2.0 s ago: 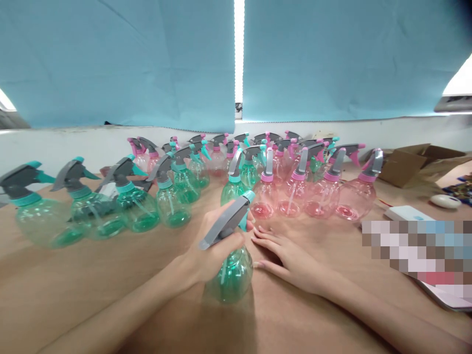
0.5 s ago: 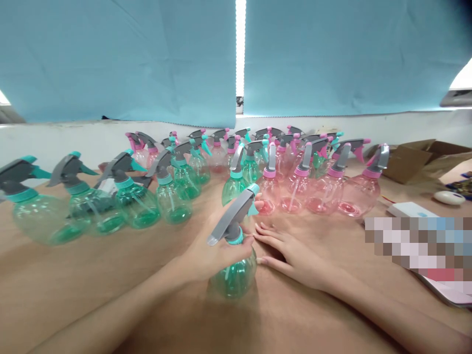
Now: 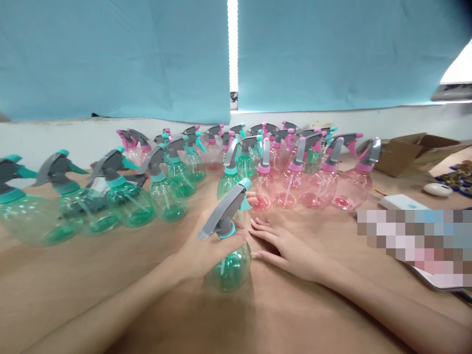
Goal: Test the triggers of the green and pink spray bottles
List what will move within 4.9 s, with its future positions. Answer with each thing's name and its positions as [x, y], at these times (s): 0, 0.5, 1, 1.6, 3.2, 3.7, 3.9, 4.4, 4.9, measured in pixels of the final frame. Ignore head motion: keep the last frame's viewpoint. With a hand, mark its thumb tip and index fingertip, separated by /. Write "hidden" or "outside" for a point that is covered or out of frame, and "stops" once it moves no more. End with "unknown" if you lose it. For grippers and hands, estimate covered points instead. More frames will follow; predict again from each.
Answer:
left hand: [247, 230]/[246, 227] [248, 231]/[246, 231] [244, 232]/[248, 222] [242, 229]/[243, 216] [244, 228]/[247, 201] [243, 230]/[247, 216] [241, 229]/[241, 223] [240, 231]/[239, 220] [242, 233]/[242, 219]

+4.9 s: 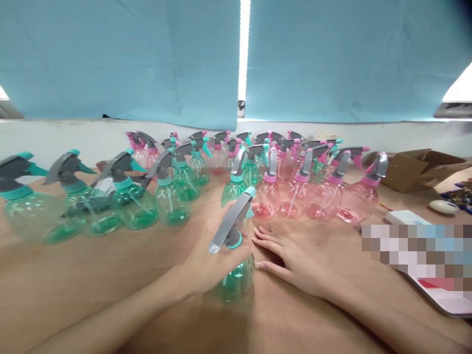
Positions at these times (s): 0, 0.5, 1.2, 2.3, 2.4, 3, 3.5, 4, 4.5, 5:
left hand: [249, 242]/[249, 228] [250, 239]/[248, 228] [249, 238]/[246, 233] [248, 238]/[250, 219] [248, 237]/[254, 211] [250, 238]/[253, 208] [250, 237]/[256, 206] [250, 236]/[253, 212] [250, 235]/[251, 230] [242, 234]/[246, 203]

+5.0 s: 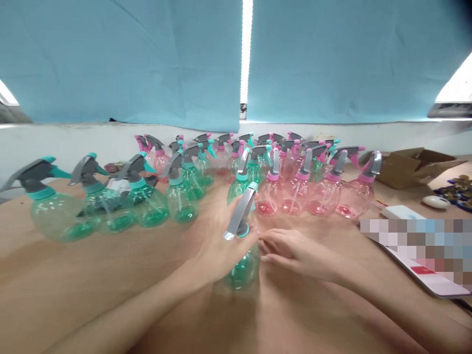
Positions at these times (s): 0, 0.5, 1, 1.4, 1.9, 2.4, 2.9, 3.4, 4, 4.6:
green spray bottle with grey head: [241, 244] [210, 239] [212, 206] [211, 196] [212, 192] [211, 188] stops
green spray bottle with grey head: [240, 184] [240, 184] [240, 184] [240, 184] [240, 184] [240, 184] [240, 190] [246, 223] [256, 243] [256, 243]
left hand: [250, 227]/[253, 199] [230, 223]/[223, 190] [180, 248]/[184, 240] [180, 248]/[185, 246] [181, 245]/[185, 244] [181, 242]/[185, 241] [191, 255]/[199, 250] [235, 224]/[226, 201] [266, 217]/[270, 197] [267, 227]/[271, 221]
right hand: [266, 257]/[254, 241] [198, 260]/[205, 228] [203, 211]/[215, 197] [203, 200]/[214, 190] [205, 199]/[214, 178] [245, 198]/[250, 188] [231, 191]/[244, 185] [237, 229]/[250, 212] [248, 277]/[255, 231] [274, 229]/[261, 233]

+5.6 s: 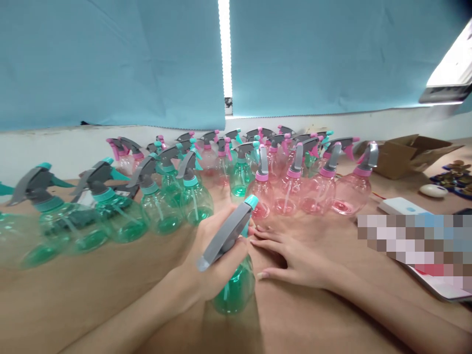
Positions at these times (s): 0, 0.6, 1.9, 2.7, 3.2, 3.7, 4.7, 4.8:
left hand: [241, 238]/[249, 238] [250, 238]/[252, 221] [250, 238]/[254, 215] [244, 241]/[242, 236] [244, 238]/[243, 233] [243, 234]/[246, 223] stops
right hand: [263, 283]/[250, 240] [260, 260]/[254, 236] stops

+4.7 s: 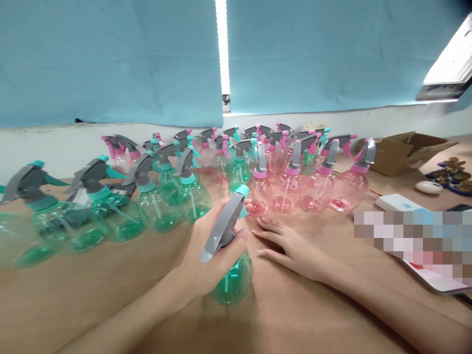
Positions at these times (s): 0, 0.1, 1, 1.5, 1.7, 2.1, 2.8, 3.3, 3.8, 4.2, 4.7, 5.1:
left hand: [240, 230]/[242, 221] [240, 230]/[243, 221] [238, 242]/[238, 239] [241, 244]/[239, 230] [240, 243]/[240, 230] [240, 242]/[241, 230] [239, 240]/[249, 225] [240, 239]/[238, 235] [241, 239]/[239, 236] [242, 238]/[245, 222] [241, 233]/[248, 213] [241, 232]/[247, 215]

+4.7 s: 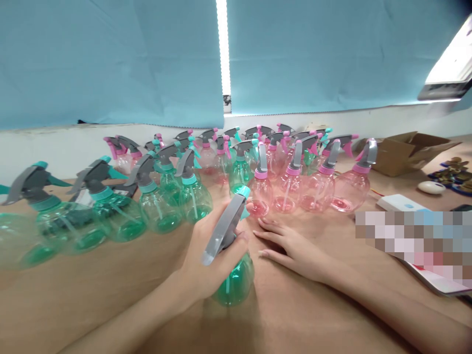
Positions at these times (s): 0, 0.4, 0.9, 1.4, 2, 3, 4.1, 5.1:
green spray bottle with grey head: [231, 255] [230, 255] [230, 255] [230, 255] [228, 258] [226, 256] [225, 201] [224, 191]
left hand: [242, 234]/[249, 214] [243, 233]/[249, 216] [242, 232]/[248, 217] [241, 234]/[247, 221] [241, 234]/[244, 227] [240, 228]/[248, 215] [184, 273]/[192, 269] [200, 275]/[211, 271]
right hand: [261, 257]/[253, 233] [261, 255]/[253, 233] [260, 256]/[254, 233] [261, 255]/[254, 233] [261, 256]/[254, 233] [261, 261]/[251, 238] [220, 208]/[228, 196] [262, 197]/[270, 186]

